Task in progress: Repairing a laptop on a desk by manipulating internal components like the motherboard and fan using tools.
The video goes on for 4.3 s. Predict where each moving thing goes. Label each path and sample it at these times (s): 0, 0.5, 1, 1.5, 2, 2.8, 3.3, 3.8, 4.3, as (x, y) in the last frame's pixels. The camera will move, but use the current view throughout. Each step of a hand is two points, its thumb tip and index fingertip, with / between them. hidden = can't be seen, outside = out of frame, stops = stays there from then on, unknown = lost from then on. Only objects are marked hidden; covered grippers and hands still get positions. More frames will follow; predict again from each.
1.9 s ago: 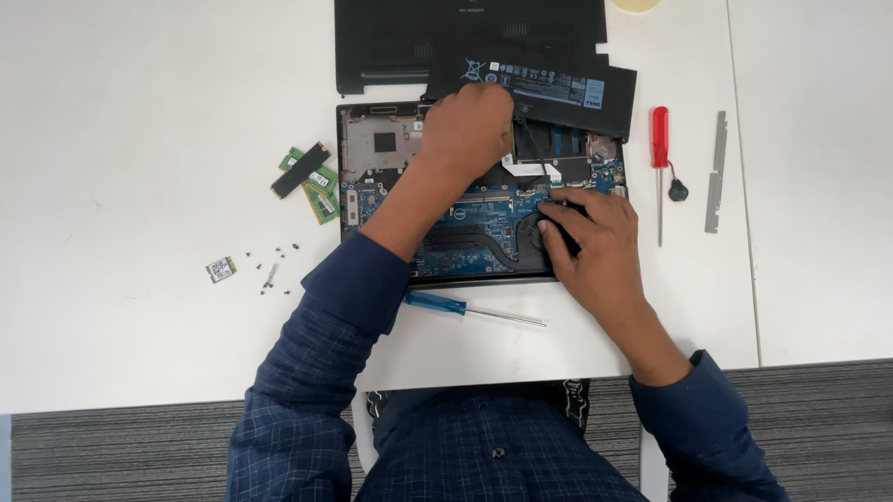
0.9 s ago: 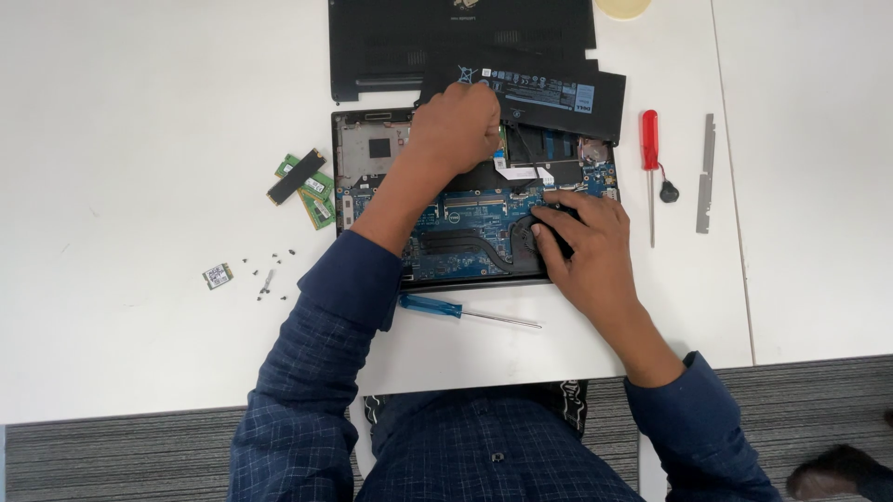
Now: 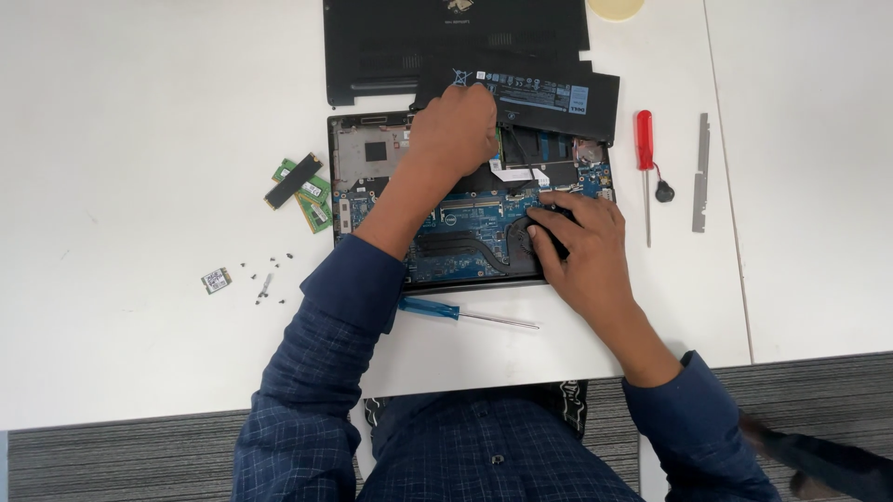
black laptop battery: (518, 95) (511, 91) (503, 91) (489, 88) (491, 96) stops
red-handled screwdriver: (645, 162) (645, 162) (645, 162) (645, 162) (645, 162) (733, 129) (666, 176) (650, 177) (618, 178)
left hand: (487, 133)/(483, 119) (442, 87)/(433, 83) (425, 72)/(412, 44) (419, 61)/(414, 57) (469, 190)/(466, 163) (493, 220)/(499, 199) (539, 278)/(539, 220) (536, 277)/(534, 219) (529, 274)/(524, 211)
right hand: (534, 230)/(532, 214) (622, 123)/(634, 89) (597, 118)/(610, 91) (595, 109)/(600, 76) (693, 143)/(701, 149) (738, 112)/(735, 125) (663, 176)/(725, 143) (639, 166)/(667, 145) (598, 178)/(617, 151)

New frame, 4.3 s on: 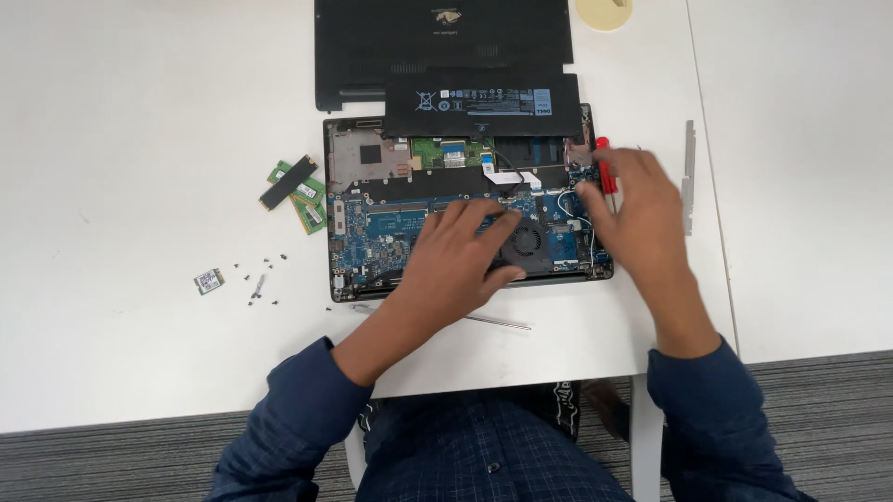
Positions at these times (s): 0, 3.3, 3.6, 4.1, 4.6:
red-handled screwdriver: (608, 184) (622, 173) stops
blue-handled screwdriver: (473, 318) (473, 318) (473, 318) (434, 321) (663, 199)
left hand: (521, 279)/(516, 216) (431, 264)/(415, 222) (432, 262)/(421, 213) (454, 227)/(457, 187) (506, 229)/(516, 204)
right hand: (589, 183)/(608, 156) (887, 316)/outside (546, 287)/(548, 274) (410, 330)/(399, 306) (696, 186)/(737, 142)

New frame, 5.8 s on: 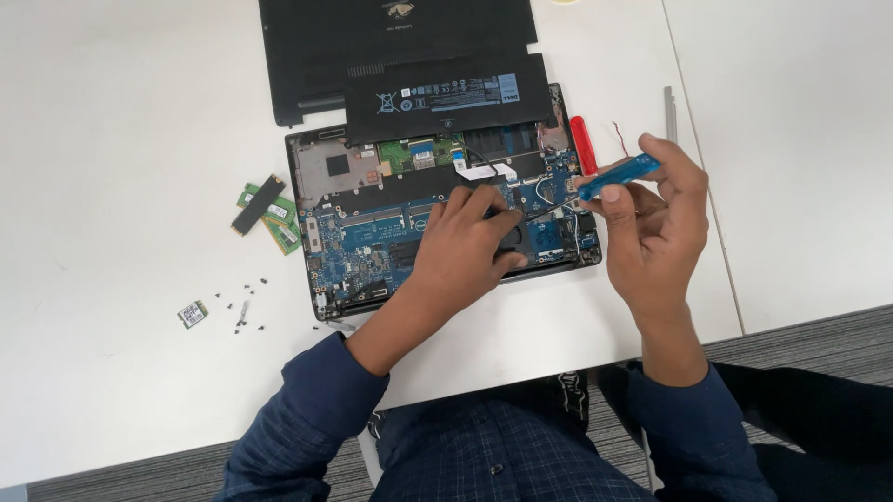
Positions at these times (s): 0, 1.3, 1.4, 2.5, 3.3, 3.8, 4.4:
blue-handled screwdriver: (582, 192) (555, 199) (555, 199) (546, 212) stops
right hand: (609, 186)/(643, 146) (549, 201)/(581, 168) (544, 202)/(573, 175) (534, 212)/(545, 188) (554, 218)/(560, 205) (560, 215)/(561, 205) (552, 211)/(550, 197)

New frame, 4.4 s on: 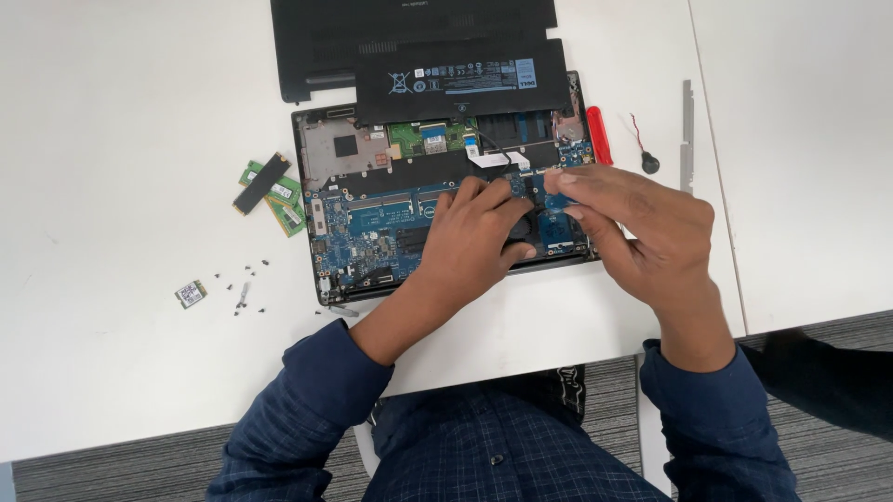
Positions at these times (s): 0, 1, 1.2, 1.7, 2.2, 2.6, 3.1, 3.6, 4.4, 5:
left hand: (529, 258)/(529, 208) (554, 215)/(557, 192) (551, 211)/(551, 197) (553, 209)/(549, 197) (541, 213)/(557, 205) (565, 217)/(562, 192) (544, 216)/(548, 212) (560, 213)/(559, 205) (566, 222)/(569, 213) (543, 220)/(549, 215)
right hand: (568, 201)/(567, 186) (557, 208)/(620, 184) (554, 204)/(590, 178) (550, 200)/(602, 181) (578, 203)/(561, 178) (553, 206)/(577, 181) (596, 195)/(561, 175) (581, 200)/(577, 177) (594, 204)/(568, 192) (560, 220)/(568, 185)

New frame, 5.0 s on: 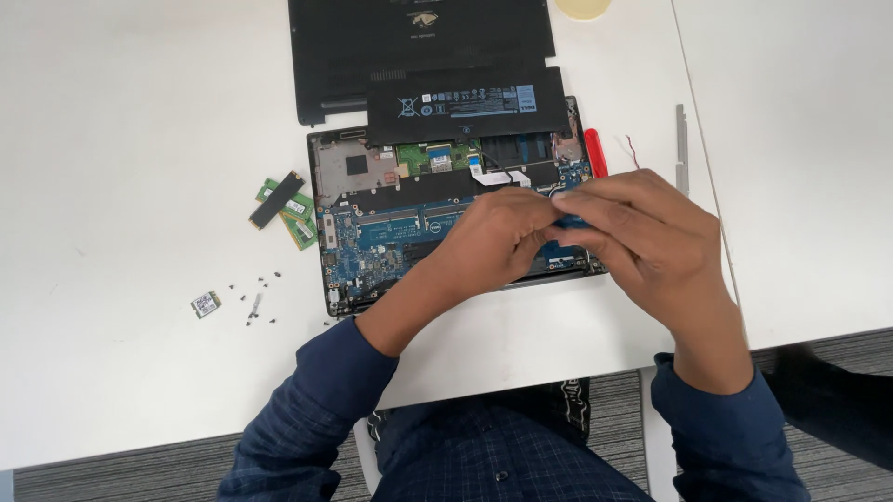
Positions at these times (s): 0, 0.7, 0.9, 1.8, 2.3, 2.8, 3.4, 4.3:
left hand: (545, 233)/(551, 228) (573, 232)/(565, 211) (574, 237)/(564, 215) (584, 247)/(572, 226) (587, 249)/(581, 224) (575, 240)/(564, 221) (571, 239)/(559, 226) (569, 230)/(558, 214)
right hand: (561, 233)/(568, 199) (558, 225)/(581, 201) (598, 189)/(599, 173) (841, 146)/(792, 142) (782, 160)/(766, 127) (595, 226)/(579, 209) (573, 228)/(578, 203) (563, 218)/(574, 187)

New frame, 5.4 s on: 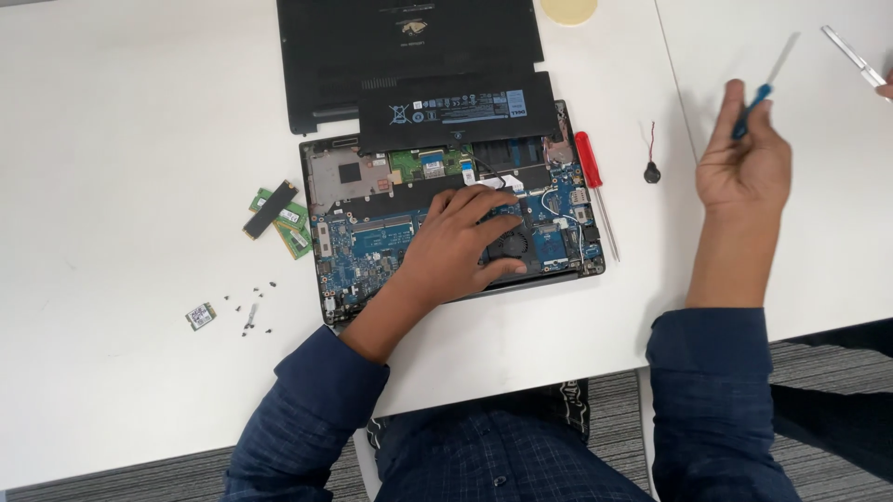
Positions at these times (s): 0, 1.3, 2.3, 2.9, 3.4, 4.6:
blue-handled screwdriver: (766, 89) (540, 182) (620, 112) (711, 100) (762, 74) (643, 103)
flat gray metal strip: (855, 60) (855, 60) (603, 114) (762, 77) (783, 65) (602, 116)
right hand: (766, 97)/(741, 91) (541, 189)/(553, 192) (620, 116)/(632, 101) (704, 109)/(708, 115) (747, 81)/(758, 107) (654, 118)/(667, 113)

